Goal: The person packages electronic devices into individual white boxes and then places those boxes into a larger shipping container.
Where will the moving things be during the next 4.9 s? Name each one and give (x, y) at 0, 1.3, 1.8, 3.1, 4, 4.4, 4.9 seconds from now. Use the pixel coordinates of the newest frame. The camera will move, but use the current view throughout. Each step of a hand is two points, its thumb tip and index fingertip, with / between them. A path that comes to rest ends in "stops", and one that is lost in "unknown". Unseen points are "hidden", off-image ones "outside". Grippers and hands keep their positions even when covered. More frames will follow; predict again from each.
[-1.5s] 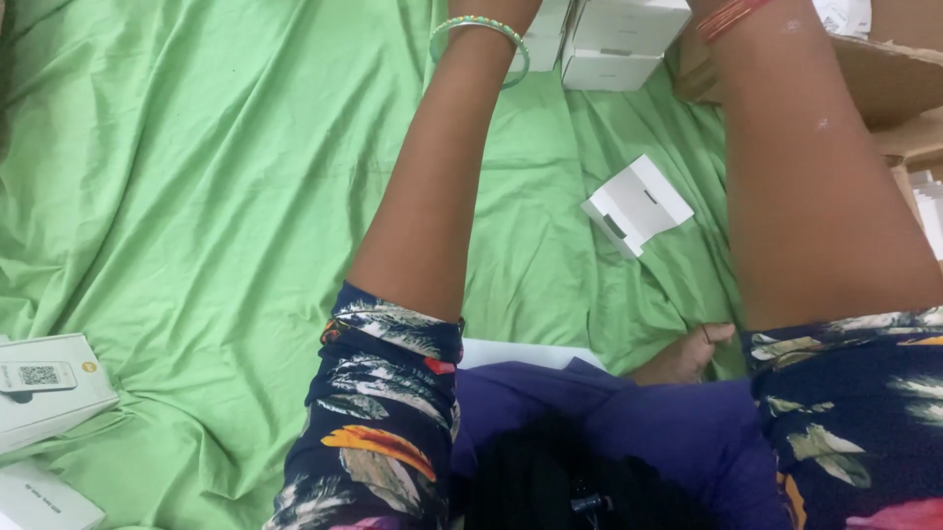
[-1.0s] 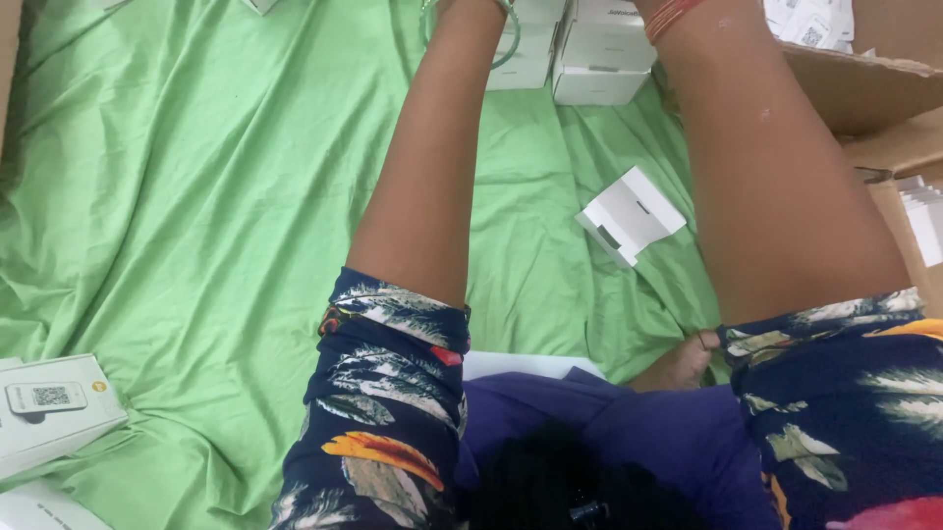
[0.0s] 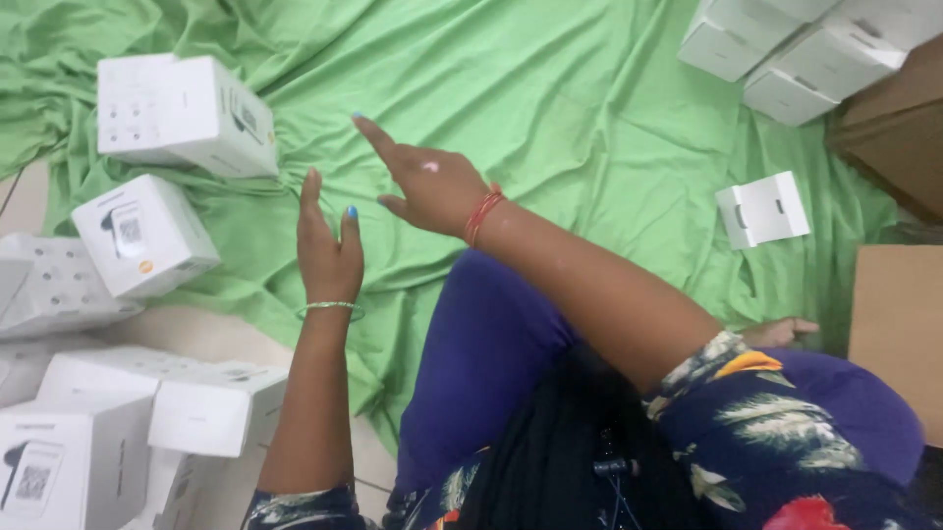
white product box with QR device picture: (217, 408) (295, 243) (688, 145) (643, 241) (639, 246) (638, 238) (646, 239)
left hand: (351, 213)/(310, 173) (302, 255)/(202, 216) (623, 134)/(599, 114) (618, 222)/(613, 178) (610, 201)/(602, 194) (603, 195)/(596, 188) (615, 186)/(602, 183)
right hand: (385, 203)/(360, 112) (353, 239)/(355, 155) (719, 180)/(734, 158) (667, 217)/(683, 209) (684, 208)/(679, 219) (679, 211)/(676, 208) (689, 210)/(679, 202)

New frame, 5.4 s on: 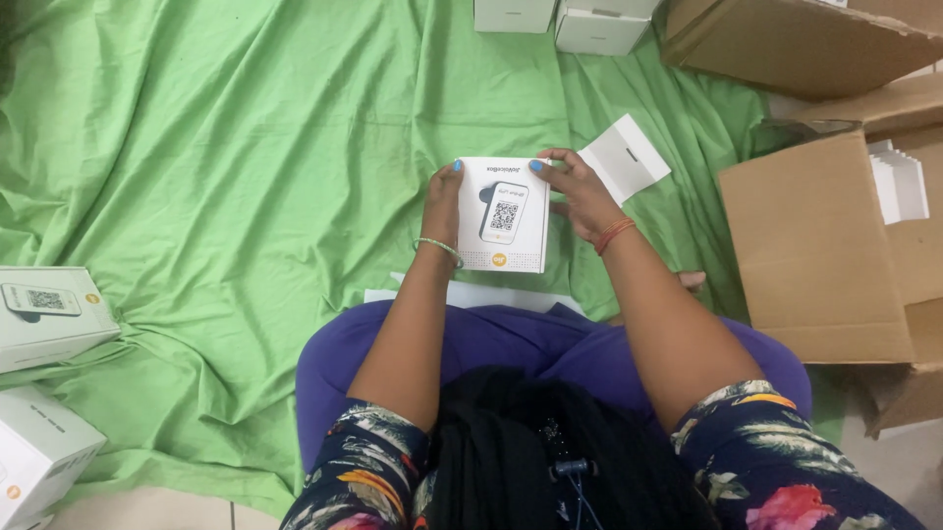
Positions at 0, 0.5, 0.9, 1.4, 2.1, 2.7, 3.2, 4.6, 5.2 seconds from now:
white product box with QR device picture: (502, 215) (488, 156) (476, 162) (492, 165) (508, 156) (513, 159) (485, 165) (521, 196) (532, 196)
small folded white cardboard insert: (623, 159) (623, 159) (623, 159) (623, 159) (623, 159) (623, 159) (623, 159) (623, 159) (639, 144)
white cardboard tray insert: hidden hidden hidden hidden hidden hidden (499, 197) (516, 208) (559, 182)
left hand: (455, 167)/(459, 167) (487, 201)/(449, 153) (509, 225)/(468, 154) (506, 239)/(480, 155) (503, 216)/(488, 152) (485, 172)/(481, 160) (436, 134)/(436, 134) (483, 224)/(481, 180) (511, 202)/(505, 154)
right hand: (536, 167)/(539, 157) (531, 181)/(524, 183) (523, 178)/(530, 184) (522, 186)/(536, 204) (548, 138)/(535, 154) (524, 201)/(508, 178) (528, 247)/(529, 246) (523, 234)/(520, 174) (605, 194)/(602, 187)

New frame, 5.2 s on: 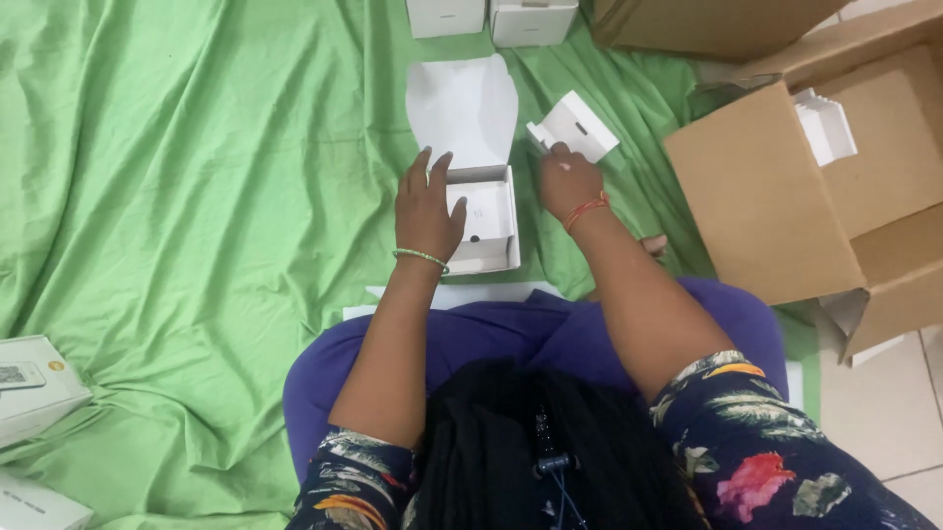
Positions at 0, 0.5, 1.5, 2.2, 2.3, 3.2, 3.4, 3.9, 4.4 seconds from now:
white product box with QR device picture: (474, 199) (502, 146) stops
small folded white cardboard insert: (575, 130) (645, 118) hidden hidden hidden hidden (861, 313) outside outside
brown carton of folded white inserts: hidden hidden outside (903, 389) (882, 395) (929, 404) (930, 399) (908, 399) (908, 399)
left hand: (460, 206)/(444, 159) (591, 132)/(550, 118) outside outside (924, 307)/outside outside outside (900, 325)/(904, 301) outside
right hand: (555, 182)/(550, 175) (601, 175)/(599, 169) unknown

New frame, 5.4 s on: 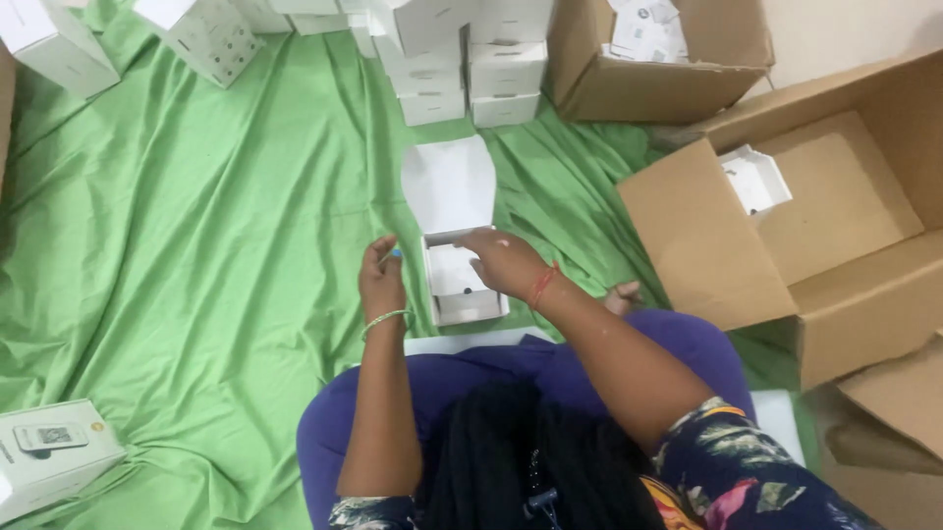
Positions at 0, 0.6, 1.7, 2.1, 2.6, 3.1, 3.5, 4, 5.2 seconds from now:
white product box with QR device picture: (460, 250) (443, 255) (465, 232) (465, 232) (465, 232) (465, 232) (465, 232) (469, 244) (510, 203)
white cardboard tray insert: (457, 272) (441, 285) (460, 251) (688, 174) (884, 159) (793, 183) (790, 170) stops
white cardboard insert with cutout: hidden hidden (474, 269) (474, 269) (474, 269) (474, 269) (474, 269) (478, 281) (613, 196)
left hand: (394, 256)/(390, 236) (426, 276)/(423, 243) (449, 298)/(428, 232) (656, 232)/(627, 147) (839, 207)/(829, 133) (775, 197)/(759, 193) (724, 186)/(736, 144) (449, 271)/(443, 242) (588, 198)/(563, 176)
right hand: (473, 265)/(457, 245) (458, 277)/(440, 256) (487, 273)/(455, 192) (700, 165)/(700, 98) (892, 150)/(891, 124) (793, 183)/(794, 138) (777, 121)/(794, 87) (475, 275)/(455, 245) (676, 200)/(669, 149)

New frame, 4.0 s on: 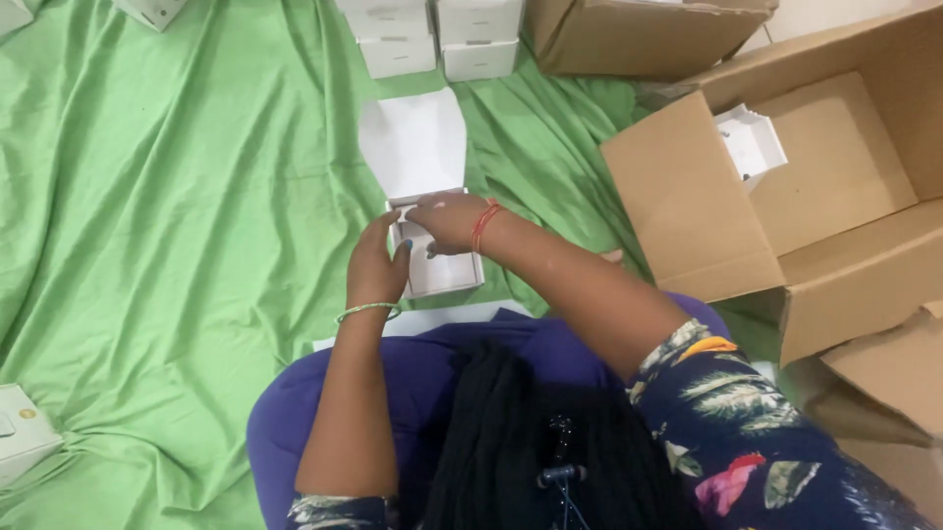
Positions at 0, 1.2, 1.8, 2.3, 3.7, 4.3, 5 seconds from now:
white product box with QR device picture: (427, 213) (468, 169) (468, 169) (468, 169) (433, 206) (433, 210) (438, 225)
white cardboard insert with cutout: (436, 253) (572, 164) outside outside hidden hidden hidden
white paper leaflets: hidden hidden (584, 225) (584, 225) (453, 253) (453, 257) (430, 231)
left hand: (405, 243)/(397, 211) (545, 165)/(518, 140) outside (935, 263)/(919, 253) (423, 227)/(421, 210) (416, 229)/(413, 216) (429, 226)/(426, 214)
right hand: (433, 247)/(412, 215) (636, 168)/(631, 111) outside (935, 300)/outside (444, 291)/(437, 234) (444, 293)/(430, 219) (436, 251)/(414, 203)

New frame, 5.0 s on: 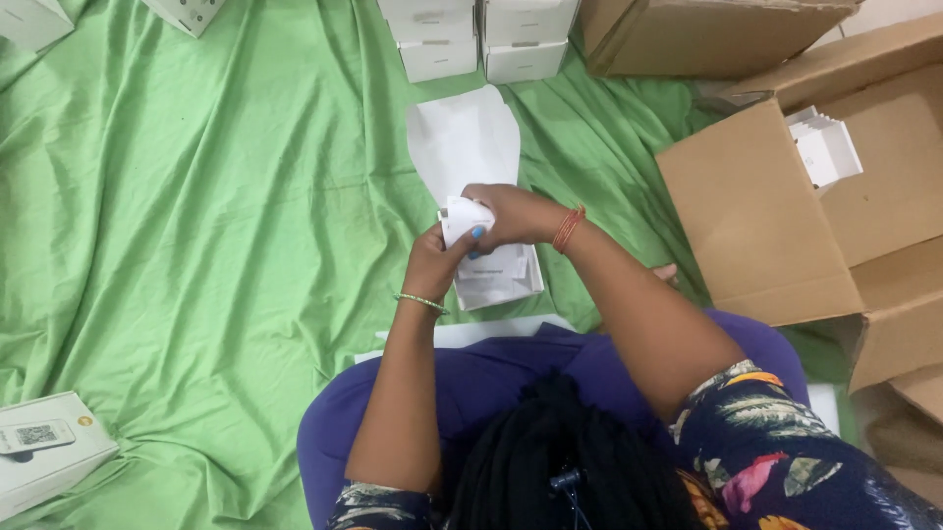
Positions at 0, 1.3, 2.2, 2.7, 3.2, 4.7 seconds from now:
white product box with QR device picture: (483, 243) (483, 243) (483, 243) (490, 237) (469, 230) (492, 271)
white paper leaflets: (474, 236) (465, 232) outside outside outside hidden
left hand: (475, 231)/(471, 219) (449, 233)/(428, 191) (585, 121)/(566, 81) (441, 257)/(423, 235) (411, 214)/(425, 204) (471, 286)/(414, 226)
right hand: (481, 256)/(461, 208) (478, 222)/(477, 184) (649, 55)/(653, 43) (507, 176)/(520, 156) (516, 209)/(511, 182) (554, 292)/(512, 216)

